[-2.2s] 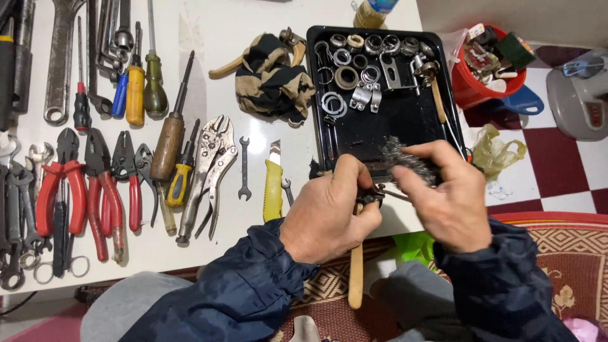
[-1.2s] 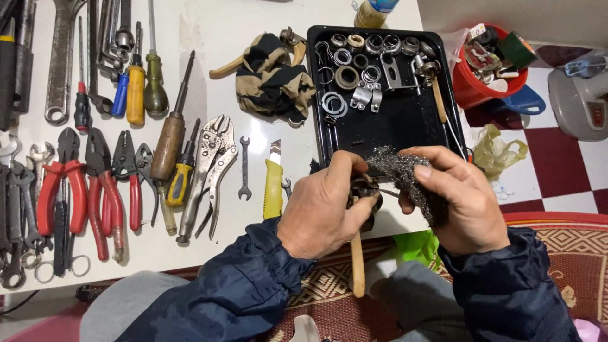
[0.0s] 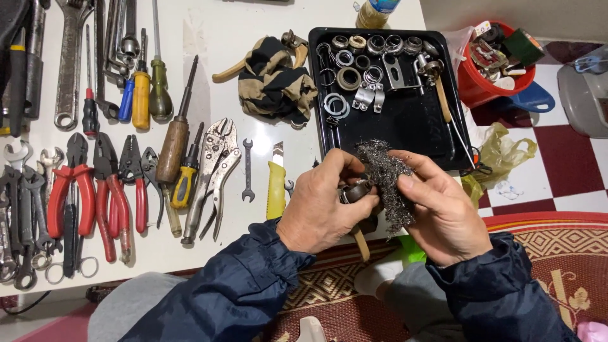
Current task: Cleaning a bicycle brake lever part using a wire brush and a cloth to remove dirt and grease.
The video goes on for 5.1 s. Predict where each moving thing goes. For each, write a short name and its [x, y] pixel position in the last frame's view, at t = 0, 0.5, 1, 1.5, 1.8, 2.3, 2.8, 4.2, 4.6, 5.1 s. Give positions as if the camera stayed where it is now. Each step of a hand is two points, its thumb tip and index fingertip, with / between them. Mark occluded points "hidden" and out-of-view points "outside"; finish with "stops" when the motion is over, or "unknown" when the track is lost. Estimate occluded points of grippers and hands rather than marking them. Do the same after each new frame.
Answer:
brake lever with tan handle: [355, 204] [352, 192] [355, 183] [353, 185] [355, 184] [356, 191] [357, 191] [357, 192] [354, 192] [353, 188]
steel wool scrubber: [388, 182] [394, 175] [406, 166] [385, 183] [419, 164] [396, 187] [379, 183] [396, 178] [394, 181] [395, 165]
left hand: [371, 202]/[357, 172] [363, 195]/[352, 165] [371, 190]/[354, 164] [357, 194]/[354, 166] [365, 193]/[355, 163] [357, 200]/[357, 160] [354, 200]/[359, 155] [371, 200]/[360, 151] [366, 195]/[358, 150] [367, 194]/[358, 152]
right hand: [405, 184]/[389, 155] [404, 183]/[397, 156] [404, 178]/[409, 161] [386, 200]/[388, 180] [415, 196]/[422, 148] [385, 204]/[386, 177] [381, 198]/[380, 180] [396, 186]/[393, 171] [401, 187]/[395, 167] [391, 172]/[391, 158]

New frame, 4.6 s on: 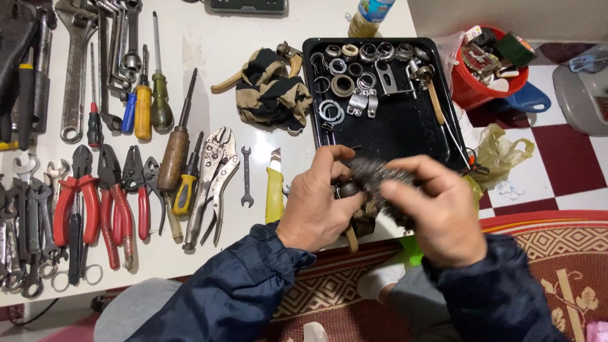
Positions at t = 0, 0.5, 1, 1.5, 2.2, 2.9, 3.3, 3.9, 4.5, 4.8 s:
brake lever with tan handle: [348, 195] [347, 191] [342, 191] [350, 195] [333, 191] [352, 192] [345, 196] stops
steel wool scrubber: [382, 182] [382, 167] [413, 174] [399, 140] [406, 132] stops
greasy dark striped rag: [366, 219] [366, 219] [366, 219] [366, 219] [359, 213] [359, 214] [367, 211] [359, 214] [363, 207] [336, 221]
left hand: [360, 197]/[350, 154] [361, 196]/[350, 156] [358, 194]/[344, 155] [370, 200]/[353, 161] [352, 196]/[341, 160] [342, 194]/[355, 165] [353, 202]/[352, 164] [349, 198]/[356, 166] [355, 202]/[354, 164] [336, 208]/[351, 168]
right hand: [393, 188]/[387, 170] [384, 174]/[383, 161] [417, 157]/[415, 145] [404, 155]/[413, 129] [378, 212]/[382, 207] [361, 196]/[364, 189] [396, 182]/[390, 170] [385, 183]/[384, 168] [406, 174]/[405, 161] [376, 221]/[360, 190]

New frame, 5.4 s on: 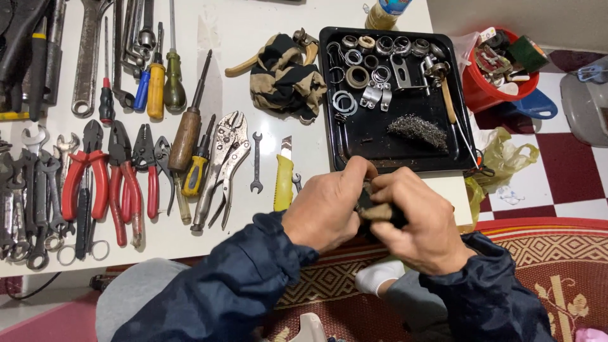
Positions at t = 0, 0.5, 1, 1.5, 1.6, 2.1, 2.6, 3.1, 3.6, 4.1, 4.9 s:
brake lever with tan handle: [358, 196] [356, 200] [353, 229] [358, 228] [361, 224] [365, 225] [344, 202] [339, 194] [344, 185] [346, 185] [352, 186]
greasy dark striped rag: [378, 209] [395, 206] [386, 207] [400, 186] [406, 183] [393, 192] [404, 195] [403, 200] [393, 190] [395, 201] [392, 206]
left hand: [345, 203]/[364, 173] [367, 205]/[363, 167] [369, 211]/[368, 174] [382, 210]/[376, 172] [381, 205]/[375, 168] [371, 177]/[376, 173] [363, 162]/[375, 177] stops
right hand: [372, 209]/[368, 203] [411, 181]/[419, 170] [398, 188]/[390, 170] [410, 183]/[405, 158] [419, 184]/[414, 156] [387, 205]/[389, 174] [400, 203]/[405, 168] [410, 189]/[413, 164] [399, 202]/[389, 168] [399, 183]/[403, 162] [385, 196]/[392, 170]

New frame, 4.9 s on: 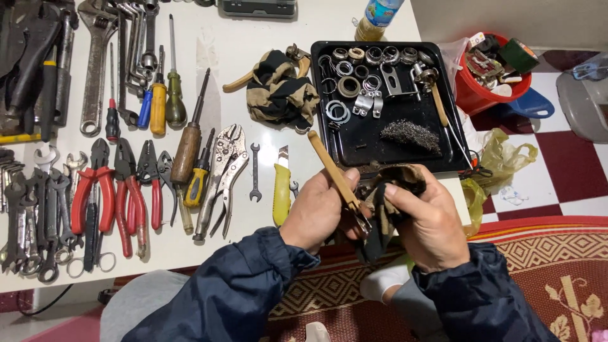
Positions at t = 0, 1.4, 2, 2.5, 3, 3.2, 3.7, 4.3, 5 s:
brake lever with tan handle: [346, 192] [346, 180] [320, 234] [327, 232] [328, 236] [328, 226] [290, 145] [225, 137] [230, 140]
greasy dark striped rag: [385, 209] [349, 219] [331, 273] [331, 273] [331, 273] [331, 273] [320, 203] [346, 211] [346, 211]
black and tan striped cloth: [281, 91] [281, 91] [281, 91] [281, 91] [281, 91] [281, 91] [281, 91] [281, 91] [285, 58]
left hand: [352, 171]/[354, 188] [339, 166]/[330, 164] [342, 221]/[309, 172] [336, 246]/[333, 235] [331, 235]/[330, 225] [333, 225]/[327, 200] [282, 117]/[289, 114] [223, 86]/[235, 107] [197, 76]/[238, 90]
right hand: [377, 199]/[382, 174] [370, 231]/[348, 195] [353, 251]/[330, 238] [367, 260]/[341, 239] [348, 269]/[329, 246] [351, 250]/[333, 236] [350, 191]/[349, 174] [316, 103]/[327, 84] [312, 57]/[308, 47]

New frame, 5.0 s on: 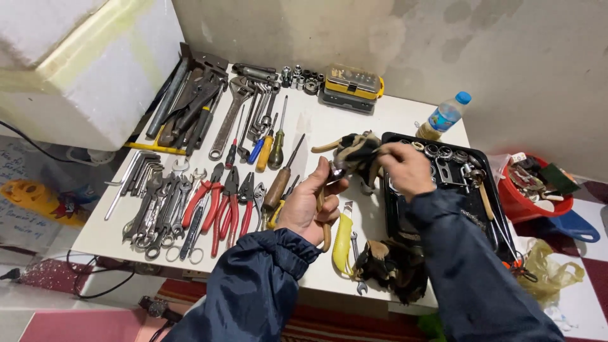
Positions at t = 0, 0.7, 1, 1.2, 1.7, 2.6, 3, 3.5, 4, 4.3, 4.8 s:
brake lever with tan handle: [325, 198] [384, 218] [394, 230] [408, 220] [409, 219] [410, 217] [408, 221] [408, 236] [421, 228] [430, 243] [427, 251]
black and tan striped cloth: [361, 157] [520, 229] [509, 238] [537, 225] [520, 222] [526, 238] [495, 234] [510, 242] [505, 244] [516, 242] [518, 244]
left hand: [320, 155]/[337, 168] [394, 186]/[391, 207] [409, 193]/[402, 210] [417, 193]/[416, 216] [419, 197]/[432, 228] [399, 188]/[414, 193] [393, 188]/[416, 203] [408, 189]/[416, 206] [424, 209]/[419, 194] [436, 219]/[433, 195] [428, 235]/[425, 205]
right hand: [381, 160]/[379, 152] [440, 165]/[433, 170] [434, 196]/[434, 187] [468, 182]/[461, 178] [444, 197]/[445, 189] [474, 189]/[472, 174] [451, 195]/[445, 184] [449, 204]/[450, 192] [480, 201]/[469, 189] [450, 222]/[458, 195] [459, 231]/[458, 201]

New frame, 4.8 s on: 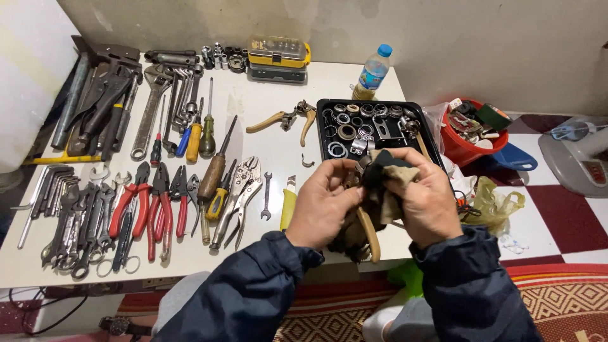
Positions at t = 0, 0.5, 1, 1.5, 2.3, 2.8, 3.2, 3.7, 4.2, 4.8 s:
brake lever with tan handle: [362, 209] [351, 188] [353, 177] [355, 196] [355, 181] [359, 183] [359, 179] [368, 190] [373, 196] [353, 226]
black and tan striped cloth: [385, 182] [389, 180] [385, 190] [375, 195] [384, 196] [380, 202] [379, 201] [381, 213] stops
left hand: [360, 193]/[355, 165] [352, 182]/[353, 165] [354, 189]/[352, 163] [356, 189]/[349, 167] [359, 198]/[353, 168] [348, 197]/[358, 162] [350, 194]/[357, 159] [352, 197]/[367, 166] [360, 194]/[381, 176] [368, 196]/[368, 184]
right hand: [387, 183]/[381, 153] [392, 182]/[395, 141] [396, 173]/[397, 146] [385, 191]/[371, 171] [399, 170]/[402, 159] [374, 187]/[374, 170] [388, 178]/[387, 161] [383, 195]/[384, 181] [395, 196]/[398, 183] [385, 198]/[389, 168]

